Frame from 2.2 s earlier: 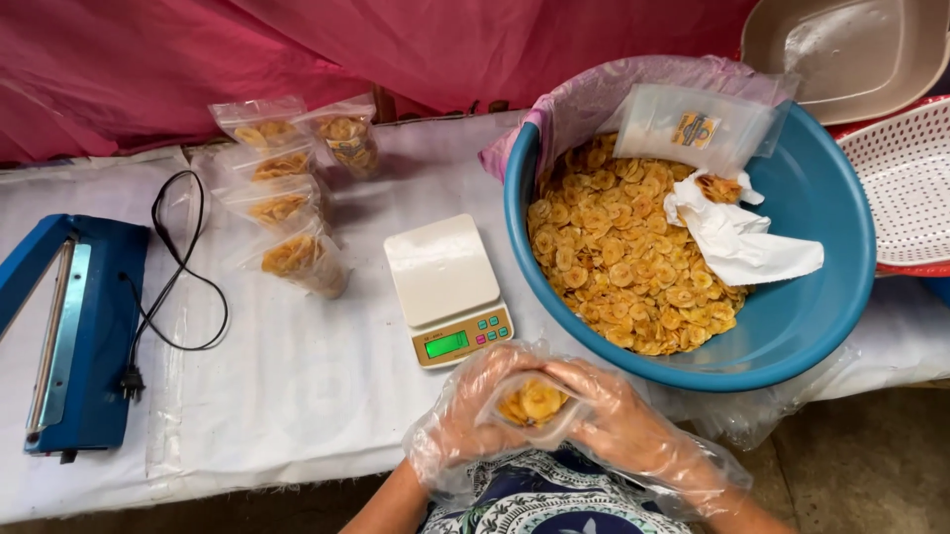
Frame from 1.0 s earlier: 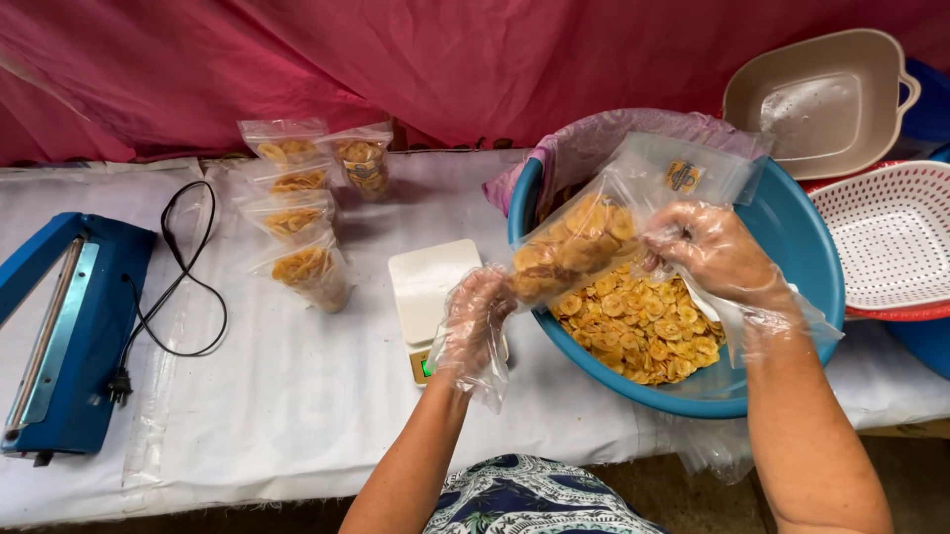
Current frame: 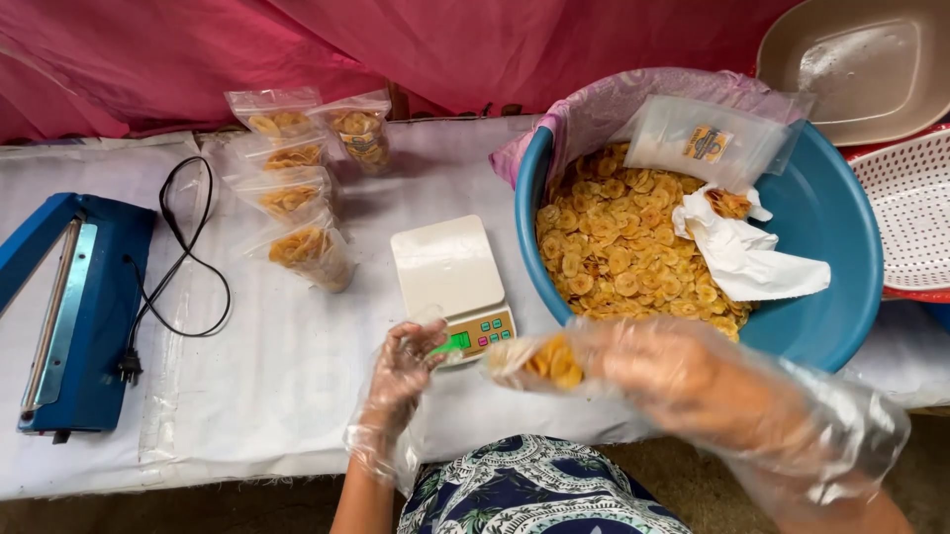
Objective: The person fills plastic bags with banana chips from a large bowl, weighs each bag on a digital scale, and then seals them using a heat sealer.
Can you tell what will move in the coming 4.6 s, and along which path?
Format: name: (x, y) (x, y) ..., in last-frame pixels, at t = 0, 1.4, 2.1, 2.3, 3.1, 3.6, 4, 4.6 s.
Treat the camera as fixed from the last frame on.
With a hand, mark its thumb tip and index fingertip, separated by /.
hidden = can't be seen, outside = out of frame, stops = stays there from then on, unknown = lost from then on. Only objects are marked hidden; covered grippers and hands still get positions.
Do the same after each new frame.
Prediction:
clear zip bag of banana chips: (537, 363) (521, 388) (440, 285) (482, 195) (658, 194) (647, 193) (643, 190) (652, 191)
handful of banana chips: hidden hidden hidden hidden (741, 149) (690, 161) hidden hidden
left hand: (430, 372)/(420, 321) (522, 406)/(524, 362) (487, 304)/(472, 264) (524, 248)/(514, 208) (636, 231)/(641, 188) (632, 233)/(630, 200) (633, 231)/(633, 193) (647, 245)/(653, 172)
right hand: (604, 365)/(579, 351) (578, 211)/(582, 195) (577, 229)/(559, 199) (580, 219)/(574, 222) (765, 166)/(750, 135) (698, 171)/(686, 144) (693, 164)/(674, 125) (681, 209)/(661, 198)

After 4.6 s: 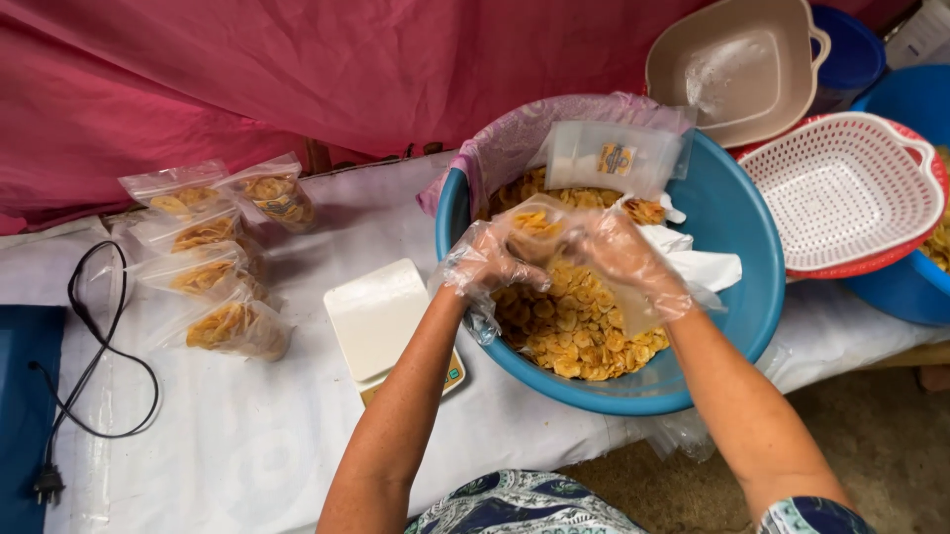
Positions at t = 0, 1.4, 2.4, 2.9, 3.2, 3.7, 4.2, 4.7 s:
clear zip bag of banana chips: (536, 230) (335, 267) (337, 333) stops
left hand: (543, 282)/(536, 210) (305, 301)/(301, 282) (332, 371)/(310, 310) (318, 385)/(296, 336) (314, 382)/(295, 344) (299, 390)/(288, 361) (302, 392)/(294, 367) (304, 386)/(296, 363)
right hand: (571, 239)/(551, 232) (395, 244)/(382, 242) (408, 302)/(394, 266) (502, 261)/(493, 246) (498, 291)/(493, 288) (483, 300)/(485, 303) (377, 285)/(384, 285) (386, 269)/(383, 268)

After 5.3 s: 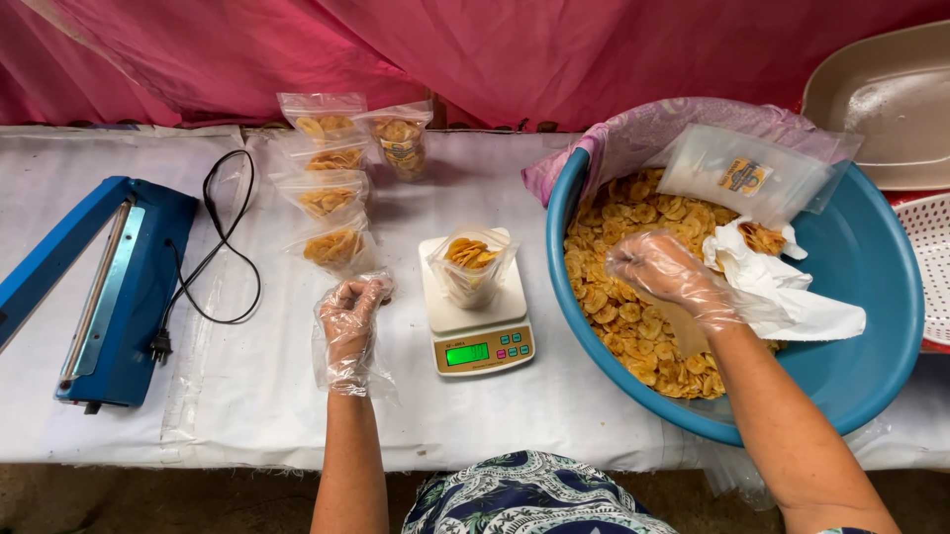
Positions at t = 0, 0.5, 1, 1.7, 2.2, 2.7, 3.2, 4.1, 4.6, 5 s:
clear zip bag of banana chips: (469, 266) (469, 266) (537, 389) (548, 421) (548, 419) (547, 413) (545, 411) (545, 415) (547, 415) (556, 409)
left hand: (379, 286)/(377, 293) (466, 324)/(425, 248) (545, 414)/(536, 362) (548, 442)/(548, 401) (549, 423)/(551, 409) (548, 409)/(537, 400) (533, 399)/(532, 393) (546, 405)/(536, 400) stops
right hand: (615, 271)/(614, 261) (545, 275)/(541, 237) (582, 404)/(566, 370) (558, 438)/(554, 404) (559, 417)/(555, 406) (559, 407)/(557, 401) (557, 405)/(556, 399) (551, 408)/(553, 402) (554, 410)/(556, 395) (581, 404)/(580, 398)

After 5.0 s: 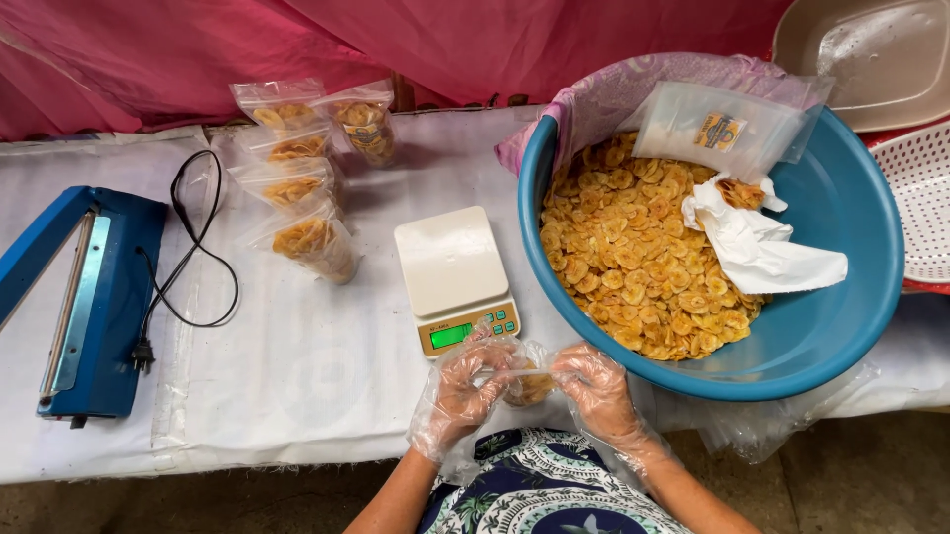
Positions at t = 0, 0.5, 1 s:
left hand: (516, 378)/(509, 373) (531, 381)/(528, 374) (505, 374)/(513, 366)
right hand: (557, 375)/(554, 369) (534, 380)/(535, 376) (534, 377)/(537, 373)

